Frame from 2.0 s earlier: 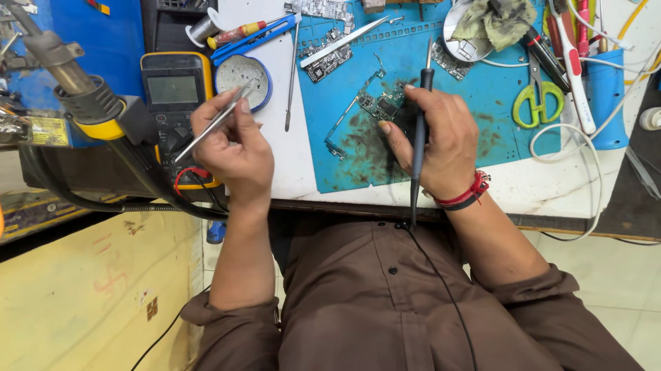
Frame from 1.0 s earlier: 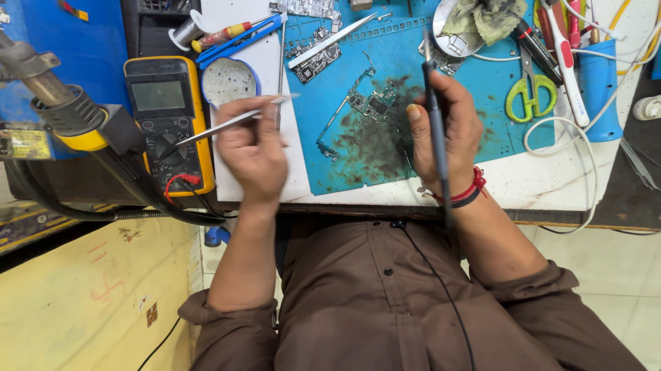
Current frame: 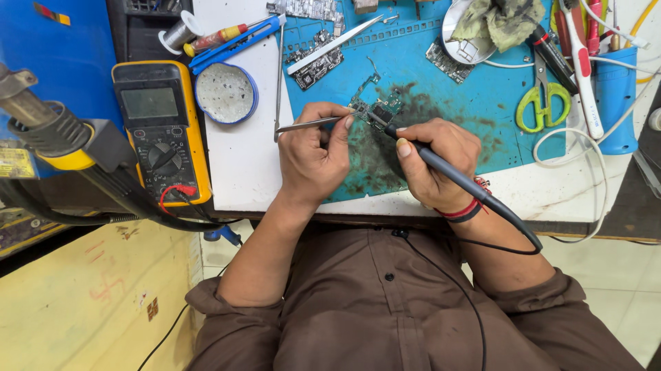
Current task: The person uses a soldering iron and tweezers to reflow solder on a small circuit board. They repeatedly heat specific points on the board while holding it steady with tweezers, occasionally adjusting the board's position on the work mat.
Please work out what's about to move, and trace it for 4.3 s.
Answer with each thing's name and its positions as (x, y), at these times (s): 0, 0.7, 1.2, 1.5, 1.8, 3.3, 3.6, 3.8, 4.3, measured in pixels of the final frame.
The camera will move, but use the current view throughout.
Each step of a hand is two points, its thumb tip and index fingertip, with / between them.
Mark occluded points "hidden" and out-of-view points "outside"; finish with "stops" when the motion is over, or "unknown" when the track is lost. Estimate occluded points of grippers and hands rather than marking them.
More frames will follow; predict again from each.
grey soldering iron: (444, 167) (456, 169) (504, 185) (518, 186) (515, 193) (494, 156) (491, 153) (491, 163) (486, 172)
straight metal tweezers: (316, 123) (319, 107) (284, 63) (275, 74) stops
left hand: (347, 115)/(343, 111) (359, 110)/(354, 108) (342, 127)/(314, 130) (463, 306)/(412, 285) (457, 307)/(434, 278) unknown
right hand: (400, 138)/(404, 134) (414, 137)/(415, 135) (476, 157)/(481, 142) (493, 157)/(494, 141) (490, 164)/(491, 147) (462, 120)/(468, 109) (461, 120)/(469, 110) (455, 124)/(463, 113) (461, 136)/(468, 112)

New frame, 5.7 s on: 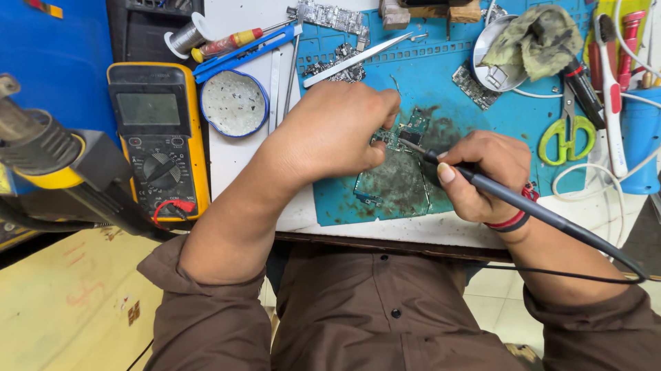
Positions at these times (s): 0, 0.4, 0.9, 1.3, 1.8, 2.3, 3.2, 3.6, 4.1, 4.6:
grey soldering iron: (501, 191) (496, 193) (496, 198) (495, 201) (496, 202) (495, 202) (549, 169) (531, 206) (502, 202) (494, 200)
green circuit board with long thin arm: (403, 135) (405, 137) (405, 139) (406, 139) (405, 141) (405, 142) (399, 146) stops
left hand: (376, 151)/(379, 124) (377, 147)/(376, 122) (378, 151)/(380, 126) (379, 152)/(381, 127) (381, 154)/(381, 128) (381, 153)/(382, 129) (397, 173)/(381, 115) (396, 179)/(401, 117) (389, 168)/(395, 114) (387, 166)/(393, 115)
right hand: (441, 163)/(451, 160) (434, 164)/(444, 160) (436, 168)/(445, 164) (435, 170)/(444, 166) (436, 171)/(445, 167) (435, 172)/(444, 168) (515, 143)/(539, 125) (481, 178)/(486, 169) (439, 168)/(449, 164) (435, 168)/(445, 164)

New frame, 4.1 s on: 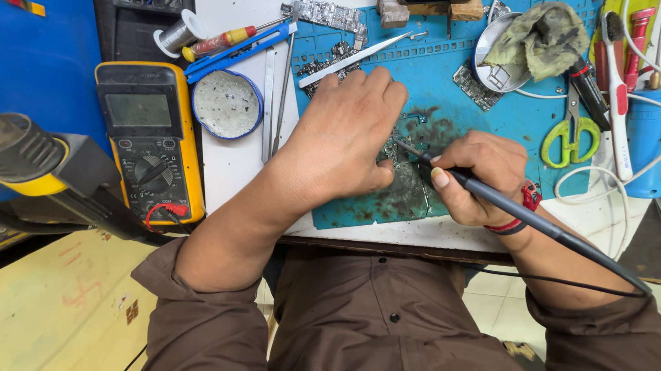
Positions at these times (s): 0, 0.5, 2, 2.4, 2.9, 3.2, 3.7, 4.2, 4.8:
grey soldering iron: (501, 202) (493, 199) (491, 201) (492, 202) (496, 202) (508, 188) (519, 181) (498, 203) (494, 202)
green circuit board with long thin arm: (395, 147) (393, 148) (392, 148) (393, 149) (393, 150) (402, 153) (399, 140) (408, 139) (407, 138)
left hand: (383, 166)/(388, 108) (380, 164)/(386, 110) (379, 164)/(384, 112) (380, 165)/(384, 112) (379, 166)/(384, 114) (384, 160)/(382, 115) (384, 139)/(360, 133) (382, 143)/(389, 129) (378, 142)/(385, 128)
right hand: (434, 166)/(445, 162) (430, 165)/(441, 162) (429, 168)/(439, 163) (429, 167)/(438, 164) (435, 169)/(444, 165) (462, 155)/(476, 142) (467, 156)/(487, 134) (443, 172)/(450, 168) (438, 169)/(445, 166)

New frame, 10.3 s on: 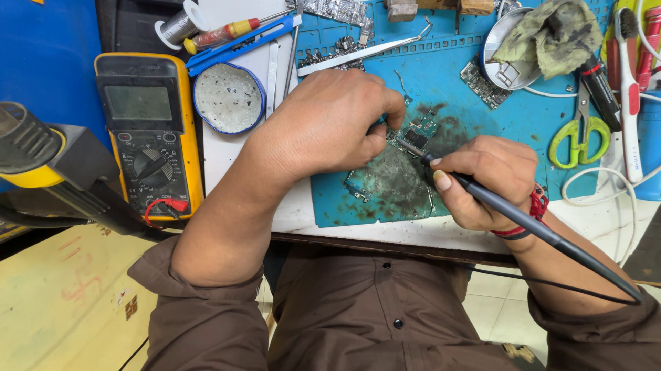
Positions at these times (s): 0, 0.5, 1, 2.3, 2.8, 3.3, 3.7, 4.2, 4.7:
grey soldering iron: (496, 202) (497, 201) (495, 202) (509, 183) (499, 189) (490, 190) stops
green circuit board with long thin arm: (409, 134) (410, 134) (409, 134) (385, 117) (392, 122) stops
left hand: (376, 132)/(388, 123) (376, 132)/(387, 124) (377, 132)/(386, 123) (370, 145)/(386, 87) (378, 147)/(393, 91) stops
right hand: (440, 170)/(443, 167) (440, 168)/(444, 164) (438, 169)/(443, 165) (460, 155)/(470, 142) (443, 161)/(453, 154) (431, 161)/(439, 151) stops

